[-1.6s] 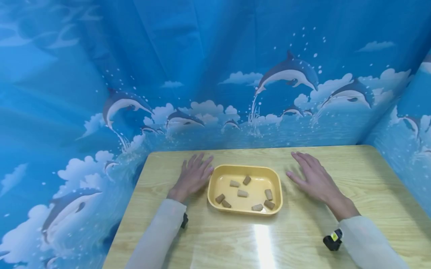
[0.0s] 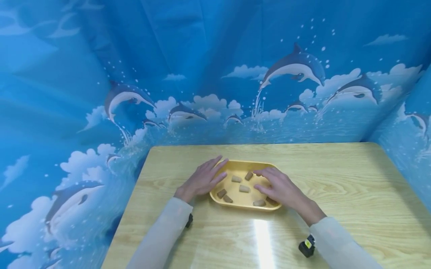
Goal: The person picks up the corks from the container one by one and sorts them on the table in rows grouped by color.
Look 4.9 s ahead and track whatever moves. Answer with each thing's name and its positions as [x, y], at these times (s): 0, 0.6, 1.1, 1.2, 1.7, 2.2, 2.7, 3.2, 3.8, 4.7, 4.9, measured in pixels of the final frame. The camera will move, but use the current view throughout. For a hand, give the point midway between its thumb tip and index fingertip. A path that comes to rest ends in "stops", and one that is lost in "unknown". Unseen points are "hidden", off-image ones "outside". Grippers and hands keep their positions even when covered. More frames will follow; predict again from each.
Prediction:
light tan cork: [244, 189] [244, 189] [244, 190] [244, 191] [246, 194] [247, 192] [249, 187] [265, 179] [292, 173] [303, 174] [302, 175]
right hand: [254, 180] [245, 185] [243, 188] [244, 188] [245, 193] [243, 193] [246, 188] [260, 179] [287, 174] [300, 174] [300, 175]

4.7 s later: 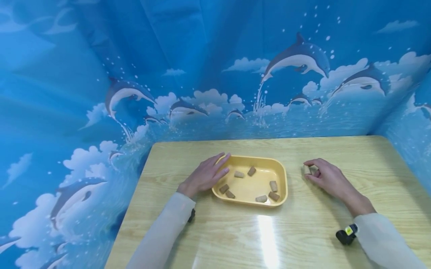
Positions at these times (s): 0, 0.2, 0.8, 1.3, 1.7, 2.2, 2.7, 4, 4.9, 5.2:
right hand: [304, 170] [303, 171] [302, 171] [302, 171] [302, 171] [302, 171] [298, 167] [271, 162] [253, 167] [248, 169]

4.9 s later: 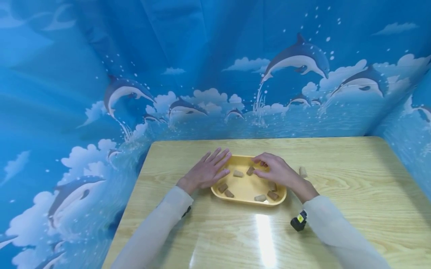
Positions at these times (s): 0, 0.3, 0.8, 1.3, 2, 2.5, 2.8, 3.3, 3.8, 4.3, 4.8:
light tan cork: [238, 174] [238, 174] [238, 174] [238, 175] [240, 181] [241, 183] [243, 183] [243, 184] [246, 185] [251, 182] [259, 178]
right hand: [252, 167] [247, 169] [240, 172] [237, 175] [242, 184] [241, 184] [240, 184] [241, 186] [245, 187] [250, 185] [258, 179]

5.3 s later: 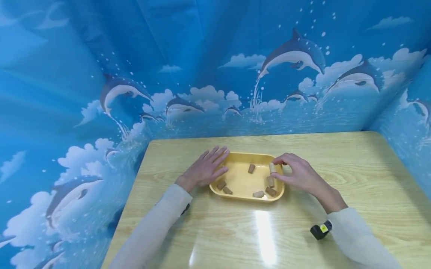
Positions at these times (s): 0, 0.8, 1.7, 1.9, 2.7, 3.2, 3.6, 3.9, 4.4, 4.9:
light tan cork: [273, 169] [297, 166] [310, 164] stops
right hand: [272, 170] [297, 167] [308, 165] [309, 164] [307, 166] [308, 166] [309, 166] [308, 166] [308, 166] [305, 162]

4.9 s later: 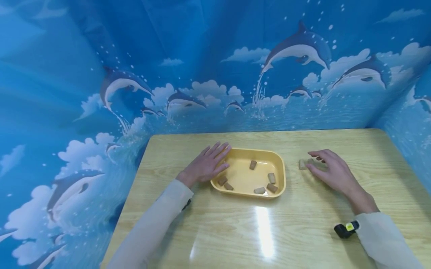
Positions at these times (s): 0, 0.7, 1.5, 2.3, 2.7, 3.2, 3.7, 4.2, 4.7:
light tan cork: [259, 191] [259, 191] [259, 191] [258, 189] [253, 181] [253, 180] [252, 179] [251, 178] [254, 173]
right hand: [307, 159] [281, 167] [262, 183] [257, 192] [252, 183] [250, 180] [251, 180] [249, 178] [251, 173]

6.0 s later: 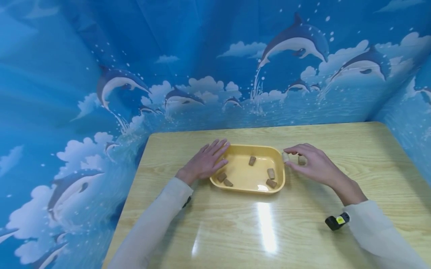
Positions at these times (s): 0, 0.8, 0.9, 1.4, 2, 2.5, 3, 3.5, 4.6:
light tan cork: [286, 157] [307, 153] [310, 152] [317, 152] [321, 154] stops
right hand: [285, 157] [306, 153] [308, 153] [316, 152] [319, 153] stops

